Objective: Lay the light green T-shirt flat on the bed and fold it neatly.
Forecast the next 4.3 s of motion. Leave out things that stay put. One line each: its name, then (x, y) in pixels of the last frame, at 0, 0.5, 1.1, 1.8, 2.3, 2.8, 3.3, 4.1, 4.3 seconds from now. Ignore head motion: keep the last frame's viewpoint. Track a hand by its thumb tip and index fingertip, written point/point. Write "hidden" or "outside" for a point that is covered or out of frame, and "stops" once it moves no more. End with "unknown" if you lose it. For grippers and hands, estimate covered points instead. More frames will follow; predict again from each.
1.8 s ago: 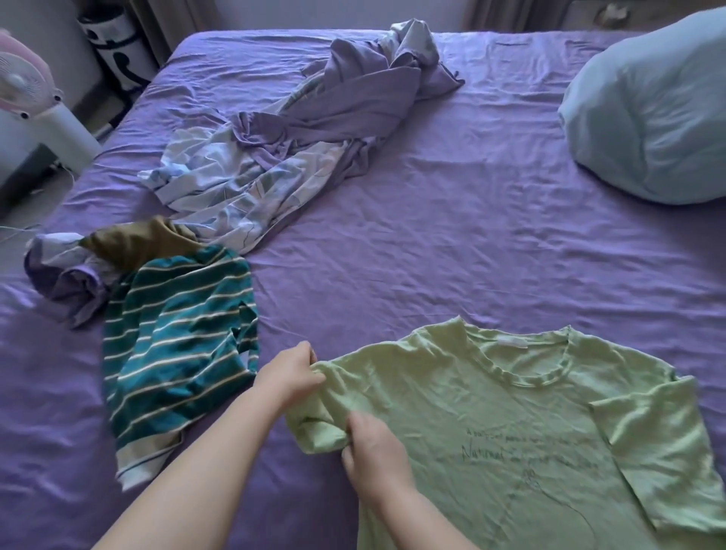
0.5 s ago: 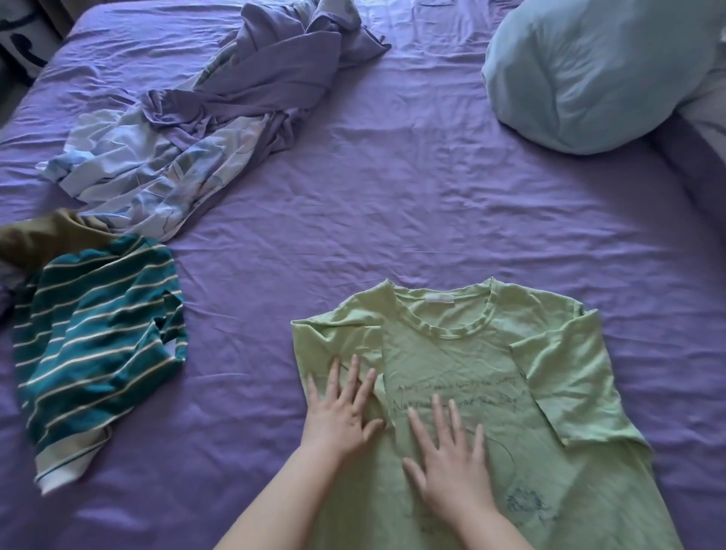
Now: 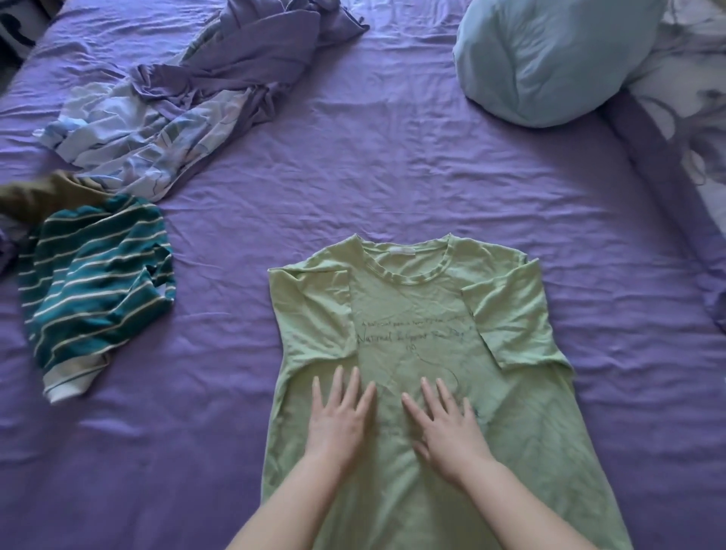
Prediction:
light green T-shirt: (422, 403) (422, 403) (422, 403) (415, 411) (422, 421) (423, 373) (417, 373) (413, 340) (422, 325)
left hand: (359, 406)/(372, 371) outside/(394, 536) outside outside outside (354, 449)/(357, 413) (321, 397)/(332, 378) (317, 303)/(312, 298) (282, 261)/(277, 265)
right hand: (409, 432)/(401, 384) outside outside outside outside/(562, 541) (537, 454)/(514, 424) (448, 400)/(452, 360) (524, 288)/(525, 289) (563, 255)/(564, 258)

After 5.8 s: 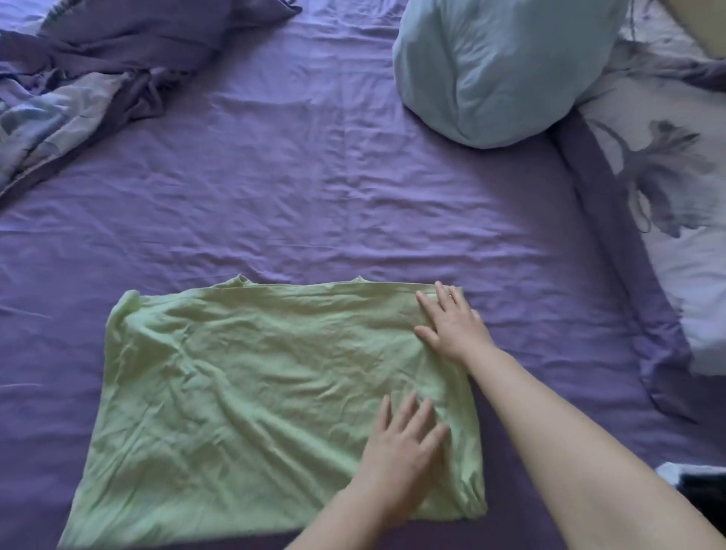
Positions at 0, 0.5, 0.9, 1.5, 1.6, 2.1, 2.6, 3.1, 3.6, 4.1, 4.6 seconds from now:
light green T-shirt: (284, 408) (286, 407) (267, 407) (199, 420) (198, 422) (196, 410) (199, 416) (194, 474) outside outside (196, 522)
left hand: (433, 473)/(435, 445) (470, 491)/(458, 482) (406, 436)/(393, 401) (166, 469)/(154, 492) (125, 486)/(123, 492) (87, 473)/(85, 472) (118, 488)/(99, 497) outside outside outside (112, 510)/(61, 504)
right hand: (415, 325)/(419, 288) (437, 329)/(472, 305) (404, 325)/(409, 317) (164, 343)/(183, 329) (131, 353)/(147, 335) (138, 410)/(131, 353) (261, 486)/(245, 430) (295, 543)/(286, 490) outside (258, 514)/(272, 475) (262, 474)/(312, 428)

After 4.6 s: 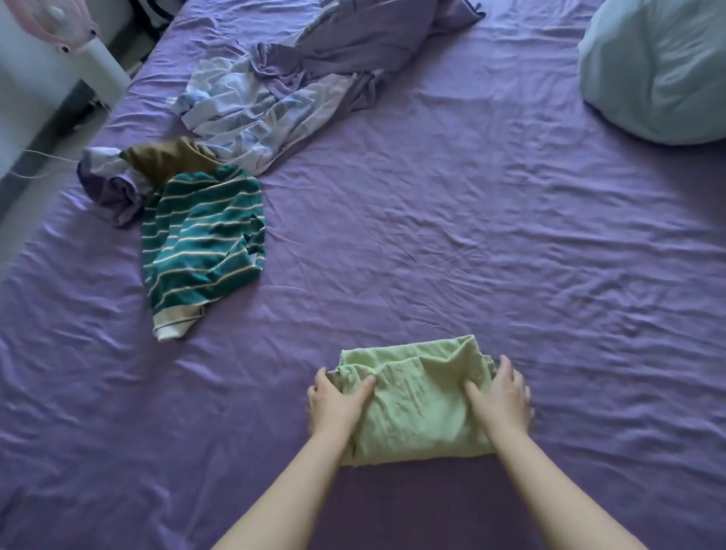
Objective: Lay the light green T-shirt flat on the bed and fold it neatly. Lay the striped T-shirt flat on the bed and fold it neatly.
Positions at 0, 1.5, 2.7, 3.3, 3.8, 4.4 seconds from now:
light green T-shirt: (416, 403) outside outside outside hidden hidden
left hand: (370, 376)/(326, 368) outside outside outside (431, 385)/(409, 379) (202, 305)/(192, 312)
right hand: (465, 382)/(502, 360) outside outside outside (480, 388)/(488, 370) (253, 291)/(270, 284)

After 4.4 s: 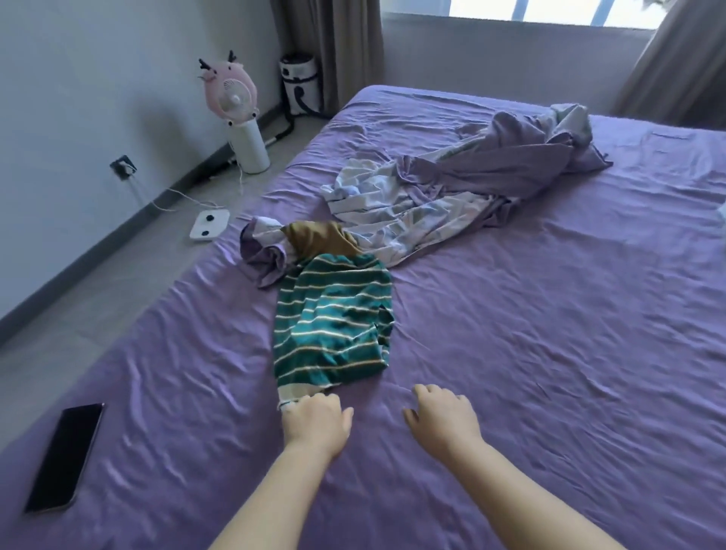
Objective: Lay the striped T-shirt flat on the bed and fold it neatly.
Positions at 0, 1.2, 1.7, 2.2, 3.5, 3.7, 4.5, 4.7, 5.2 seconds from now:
teal striped polo shirt: (334, 315) (406, 335) outside hidden hidden hidden hidden hidden hidden
left hand: (350, 402)/(332, 403) (398, 337)/(411, 331) unknown
right hand: (405, 401)/(415, 395) (496, 398)/(505, 373) unknown

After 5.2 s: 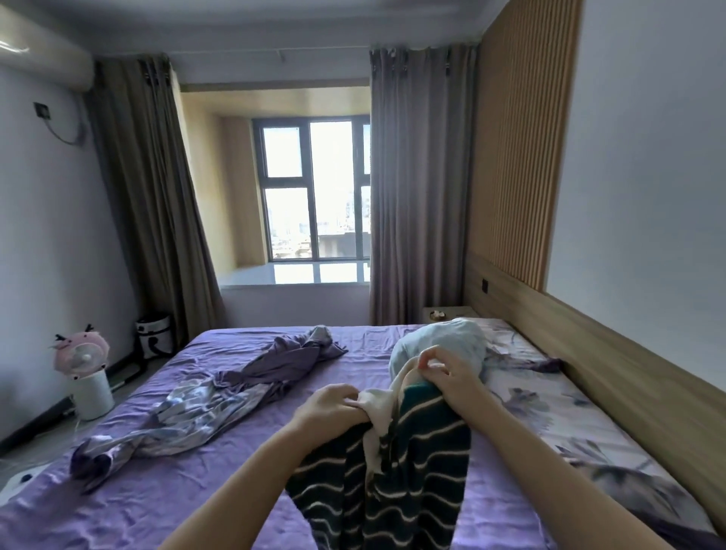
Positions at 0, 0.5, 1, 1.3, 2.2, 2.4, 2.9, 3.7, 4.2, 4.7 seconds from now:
teal striped polo shirt: (391, 476) (389, 480) (380, 468) (374, 468) (329, 531) outside outside outside outside outside
left hand: (370, 414)/(364, 415) (356, 415)/(360, 386) (365, 396)/(367, 365) (329, 364)/(329, 372) (285, 411)/(280, 419) (273, 443)/(264, 455) (294, 475)/(288, 486) (320, 479)/(319, 486) (365, 493)/(362, 485) (365, 483)/(366, 471)
right hand: (420, 368)/(417, 369) (435, 366)/(417, 365) (424, 352)/(405, 345) (429, 356)/(420, 356) (406, 450)/(402, 447) (397, 484)/(395, 485) (374, 489)/(374, 491) (381, 490)/(385, 496) (383, 510)/(385, 500) (397, 518)/(397, 499)

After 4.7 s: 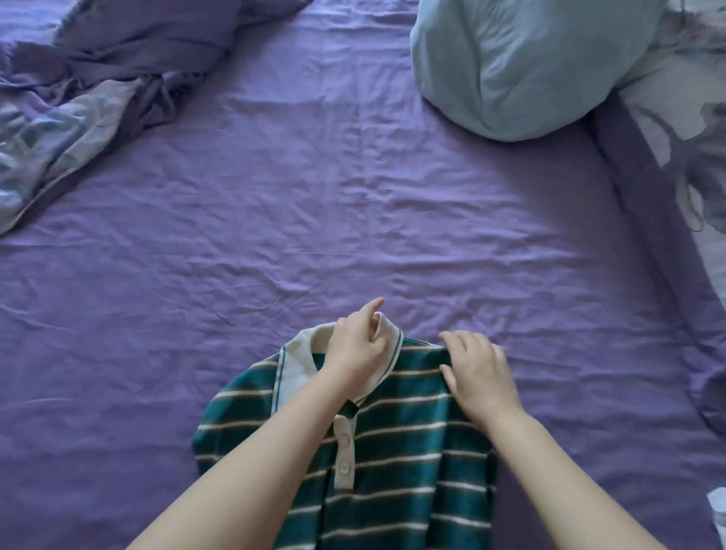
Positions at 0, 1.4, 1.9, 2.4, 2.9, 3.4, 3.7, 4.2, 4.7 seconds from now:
teal striped polo shirt: (361, 465) (349, 494) (349, 494) (349, 494) (349, 494) (349, 494) (351, 504) (349, 491) (346, 460)
left hand: (380, 326)/(379, 296) (311, 492)/(326, 455) (375, 461)/(366, 413) (390, 448)/(377, 393) outside outside outside outside (250, 482)/(250, 487)
right hand: (443, 380)/(444, 348) (352, 443)/(356, 405) (430, 394)/(456, 354) (428, 395)/(449, 355) outside outside outside outside (435, 477)/(432, 472)

